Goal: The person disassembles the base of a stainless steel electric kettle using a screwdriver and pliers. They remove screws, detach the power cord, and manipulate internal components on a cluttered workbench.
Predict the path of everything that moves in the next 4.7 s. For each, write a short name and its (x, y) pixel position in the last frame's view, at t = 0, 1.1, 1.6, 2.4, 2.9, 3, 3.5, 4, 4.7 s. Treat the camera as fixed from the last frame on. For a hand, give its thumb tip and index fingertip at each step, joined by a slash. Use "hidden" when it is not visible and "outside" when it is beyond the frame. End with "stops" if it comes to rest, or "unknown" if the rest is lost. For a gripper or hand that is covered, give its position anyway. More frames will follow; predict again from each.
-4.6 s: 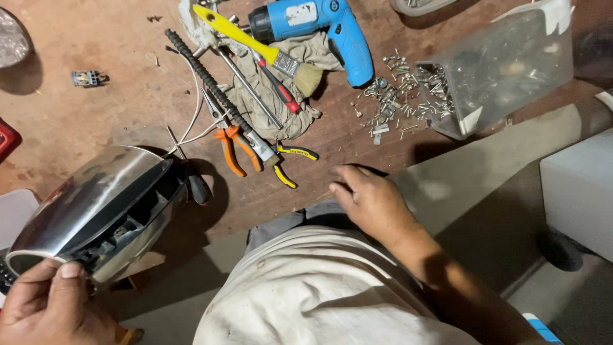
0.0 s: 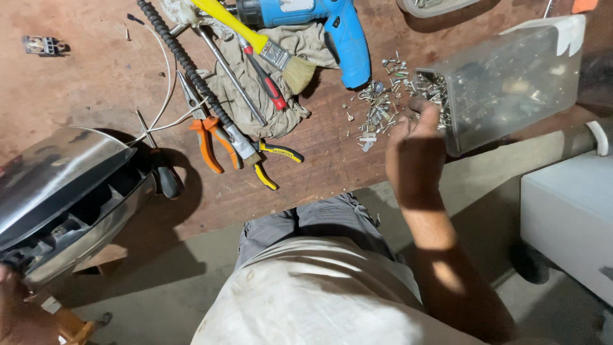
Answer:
stainless steel kettle with black handle: (69, 204) (57, 207) (55, 205) (49, 206) (11, 226) outside outside outside outside
left hand: (22, 252)/(49, 270) (20, 249)/(15, 247) (22, 244)/(12, 243) (20, 245)/(9, 245) outside outside outside outside outside
right hand: (410, 122)/(411, 106) (392, 146)/(399, 146) (385, 153)/(383, 144) (369, 157)/(365, 155) (286, 190)/(280, 177) (253, 210)/(252, 198) (78, 258)/(76, 242) outside outside

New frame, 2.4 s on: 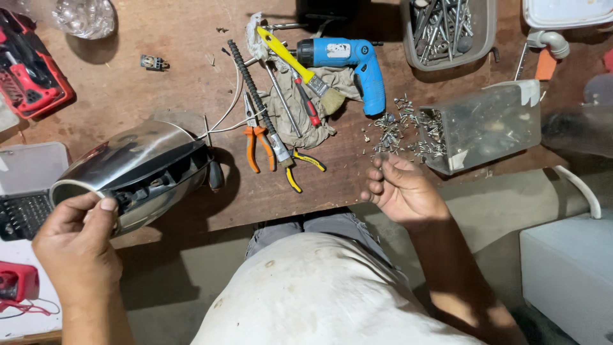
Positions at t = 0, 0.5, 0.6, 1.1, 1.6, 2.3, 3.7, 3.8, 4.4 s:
stainless steel kettle with black handle: (134, 174) (118, 178) (107, 180) (81, 189) (51, 183) (21, 179) (33, 162) (31, 160) (17, 157)
left hand: (109, 199)/(101, 198) (95, 190)/(99, 196) (81, 192)/(84, 196) (63, 211)/(71, 203) (22, 201)/(39, 196) (14, 208)/(33, 200) (30, 182)/(52, 172) (29, 178)/(54, 168) (18, 171)/(31, 168)
right hand: (382, 166)/(379, 165) (317, 181)/(312, 172) (291, 192)/(291, 183) (161, 207)/(160, 196) (66, 206)/(68, 203) (20, 231)/(10, 230) (26, 188)/(17, 192) (15, 189)/(12, 188) outside

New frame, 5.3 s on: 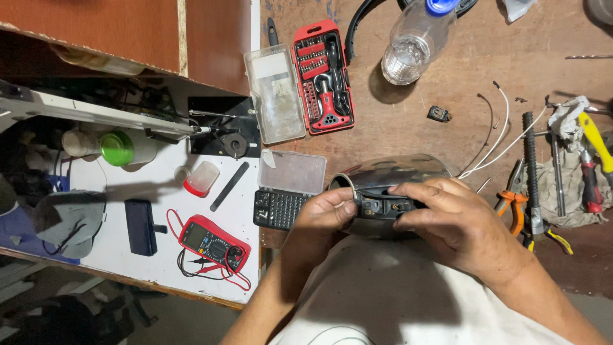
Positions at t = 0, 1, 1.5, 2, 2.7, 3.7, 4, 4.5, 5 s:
stainless steel kettle with black handle: (395, 192) (389, 196) (385, 198) (387, 196) (388, 196) (389, 202) (388, 202) (391, 204) (393, 203)
left hand: (356, 207)/(377, 195) (368, 227)/(377, 210) (368, 227)/(374, 218) (371, 229)/(383, 219) (373, 229)/(383, 216) (382, 227)/(391, 211) (382, 227)/(391, 210) stops
right hand: (410, 222)/(397, 226) (412, 239)/(404, 233) (417, 235)/(412, 233) (413, 224)/(402, 219) (414, 226)/(402, 222) (400, 227)/(393, 215) (404, 226)/(394, 220) (410, 215)/(409, 210) (427, 194)/(425, 189)

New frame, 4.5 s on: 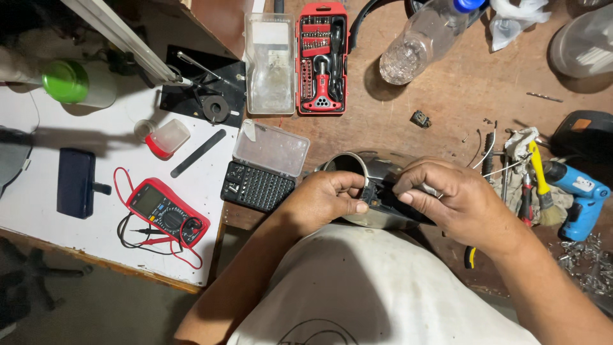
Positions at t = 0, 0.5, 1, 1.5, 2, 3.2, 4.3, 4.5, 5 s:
stainless steel kettle with black handle: (381, 187) (382, 187) (392, 183) (399, 187) (397, 185) (391, 182) stops
black and orange screwdriver: hidden hidden (419, 219) (419, 219) (419, 219) (466, 194) (467, 198) (472, 199) (472, 202)
left hand: (367, 207)/(381, 193) (368, 205)/(380, 190) (378, 195)/(383, 177) (382, 201)/(383, 177) (375, 199)/(377, 178) (380, 201)/(380, 177) (379, 203)/(386, 189) stops
right hand: (404, 196)/(401, 192) (417, 181)/(415, 178) (501, 185)/(505, 180) (499, 228)/(502, 221) (448, 235)/(451, 221) (462, 210)/(467, 181) (470, 212)/(471, 188) (472, 214)/(476, 188) (477, 217)/(477, 191)

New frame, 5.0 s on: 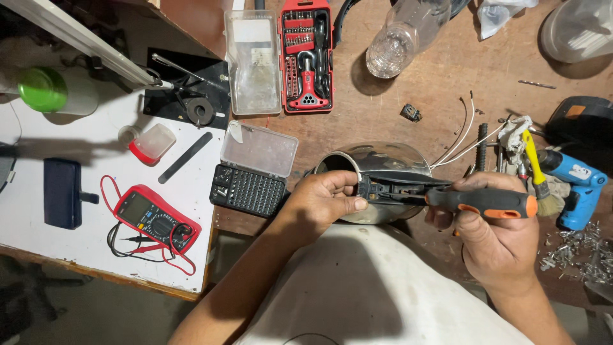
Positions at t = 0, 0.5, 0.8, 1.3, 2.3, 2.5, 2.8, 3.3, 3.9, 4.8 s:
stainless steel kettle with black handle: (376, 182) (375, 183) (378, 185) (387, 191) (391, 207) (391, 203) (389, 195) (419, 197) (420, 214) (378, 208)
black and orange screwdriver: (460, 200) (453, 208) (470, 218) (458, 201) (444, 178) (446, 171) (475, 138) (440, 100) (382, 131) (449, 170)
left hand: (365, 203)/(375, 188) (365, 208)/(369, 203) (367, 210)/(367, 211) (375, 219)/(380, 210) (397, 224)/(399, 203) (399, 212)/(400, 200) (417, 167)/(413, 160) (386, 157)/(386, 156) (380, 188)/(377, 182) (389, 217)/(390, 216)
right hand: (464, 217)/(464, 189) (448, 227)/(457, 195) (466, 235)/(477, 203) (453, 220)/(472, 195) (444, 186)/(454, 172) (450, 176)/(457, 165) (456, 137)/(459, 139) (425, 112)/(435, 111) (372, 136)/(396, 127) (438, 178)/(449, 164)

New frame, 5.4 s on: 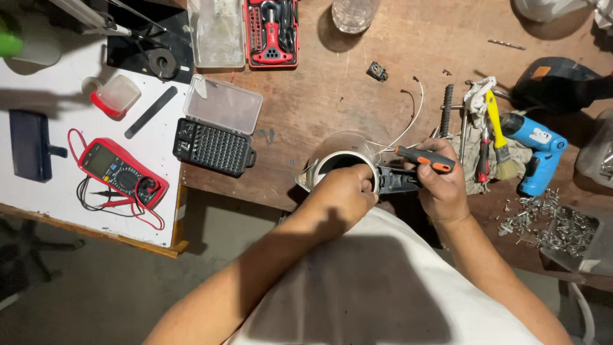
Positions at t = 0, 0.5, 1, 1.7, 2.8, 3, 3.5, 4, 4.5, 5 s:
stainless steel kettle with black handle: (350, 168) (355, 173) (357, 176) (356, 180) (356, 187) (344, 195) (338, 201) (331, 200) (324, 194) (324, 196)
black and orange screwdriver: (414, 155) (418, 158) (418, 162) (420, 168) (392, 161) (371, 163) (354, 171) (341, 173) (338, 182) (336, 188)
left hand: (375, 194)/(375, 188) (382, 185)/(383, 187) (385, 195)/(386, 195) (388, 194)/(387, 196) (359, 202)/(358, 187) (339, 205)/(340, 189) (333, 203)/(335, 191) (314, 203)/(319, 194) (312, 215)/(322, 202) (314, 224)/(323, 208)
right hand: (421, 165)/(421, 146) (428, 168)/(422, 149) (428, 172)/(421, 151) (430, 180)/(424, 156) (389, 176)/(398, 148) (366, 177)/(372, 148) (351, 186)/(350, 156) (341, 190)/(336, 161) (339, 203)/(337, 173) (339, 209)/(338, 176)

